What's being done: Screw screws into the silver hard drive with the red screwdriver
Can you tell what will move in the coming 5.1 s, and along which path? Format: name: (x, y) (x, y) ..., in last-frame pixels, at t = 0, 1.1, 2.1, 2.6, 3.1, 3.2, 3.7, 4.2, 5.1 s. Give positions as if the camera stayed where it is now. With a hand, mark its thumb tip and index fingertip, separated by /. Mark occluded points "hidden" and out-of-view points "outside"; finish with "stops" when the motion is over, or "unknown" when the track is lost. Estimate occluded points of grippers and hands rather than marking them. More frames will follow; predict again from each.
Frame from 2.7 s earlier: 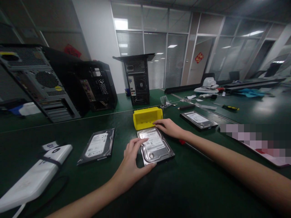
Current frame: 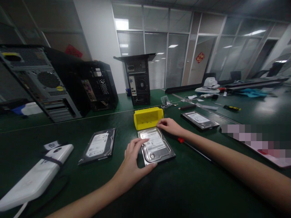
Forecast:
red and black screwdriver: (181, 140) (181, 140) (181, 140) (181, 140) (181, 140) (181, 140) (187, 128) (175, 95) (160, 103)
right hand: (147, 127)/(147, 129) (148, 126)/(147, 128) (148, 127)/(147, 128) (148, 127)/(147, 129) (149, 125)/(148, 127) (151, 127)/(151, 126) (164, 124)/(162, 123) (160, 89)/(163, 84) (144, 97)/(147, 91)

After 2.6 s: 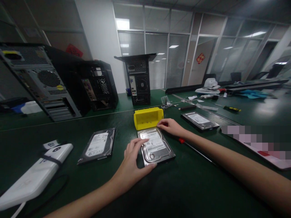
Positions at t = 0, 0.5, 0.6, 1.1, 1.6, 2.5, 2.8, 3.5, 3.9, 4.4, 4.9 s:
red and black screwdriver: (182, 141) (182, 141) (182, 141) (187, 129) (175, 96) (160, 103) (161, 103) (162, 103) (161, 104) stops
right hand: (148, 127)/(146, 129) (149, 125)/(148, 127) (151, 127)/(151, 126) (165, 125)/(162, 123) (160, 89)/(163, 85) (144, 98)/(147, 91) (144, 97)/(147, 91) (145, 98)/(148, 91) (144, 98)/(148, 91) (143, 99)/(147, 92) (143, 100)/(146, 92)

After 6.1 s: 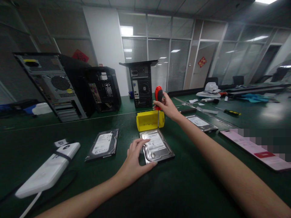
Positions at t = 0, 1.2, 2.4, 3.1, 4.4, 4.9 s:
right hand: (144, 104)/(147, 97) (143, 104)/(147, 97) (141, 107)/(151, 85) (144, 97)/(147, 89) (157, 130)/(156, 128) (151, 130)/(148, 129)

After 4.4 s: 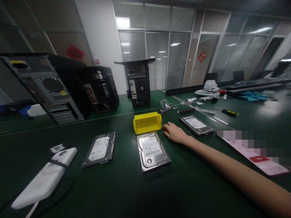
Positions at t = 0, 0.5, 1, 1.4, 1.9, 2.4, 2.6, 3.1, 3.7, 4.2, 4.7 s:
right hand: (154, 133)/(153, 131) (148, 133)/(145, 132) (148, 134)/(143, 134) (146, 135)/(142, 137) (145, 134)/(142, 135) (146, 135)/(143, 135) (146, 135)/(143, 136) (148, 136)/(143, 135) stops

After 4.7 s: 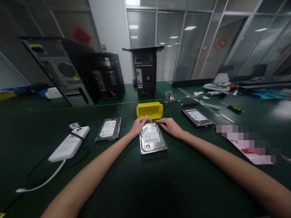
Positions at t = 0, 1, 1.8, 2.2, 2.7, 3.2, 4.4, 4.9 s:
left hand: (138, 117)/(142, 122) (138, 117)/(141, 122) (138, 117)/(141, 122) (138, 117)/(141, 122) (138, 117)/(141, 122) (138, 118)/(141, 122) (132, 112)/(137, 119) (124, 111)/(133, 119)
right hand: (149, 124)/(144, 123) (149, 124)/(145, 123) (149, 124)/(144, 123) (149, 124)/(145, 123) (149, 124)/(145, 123) (149, 124)/(145, 123) (145, 116)/(143, 115) (141, 117)/(143, 113)

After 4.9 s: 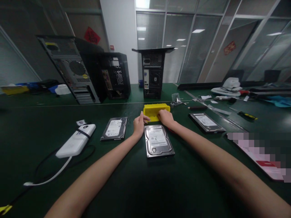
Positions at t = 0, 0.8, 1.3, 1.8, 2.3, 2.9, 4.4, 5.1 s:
left hand: (132, 112)/(139, 121) (131, 113)/(138, 121) (136, 112)/(143, 123) (136, 111)/(143, 123) (136, 112)/(143, 123) (135, 112)/(142, 123) (141, 116)/(145, 125) (143, 119)/(145, 125)
right hand: (148, 119)/(149, 116) (146, 116)/(145, 117) (153, 124)/(151, 124) (153, 124)/(152, 124) (153, 124)/(152, 126) (154, 123)/(152, 123) (158, 123)/(155, 124) (157, 126)/(155, 127)

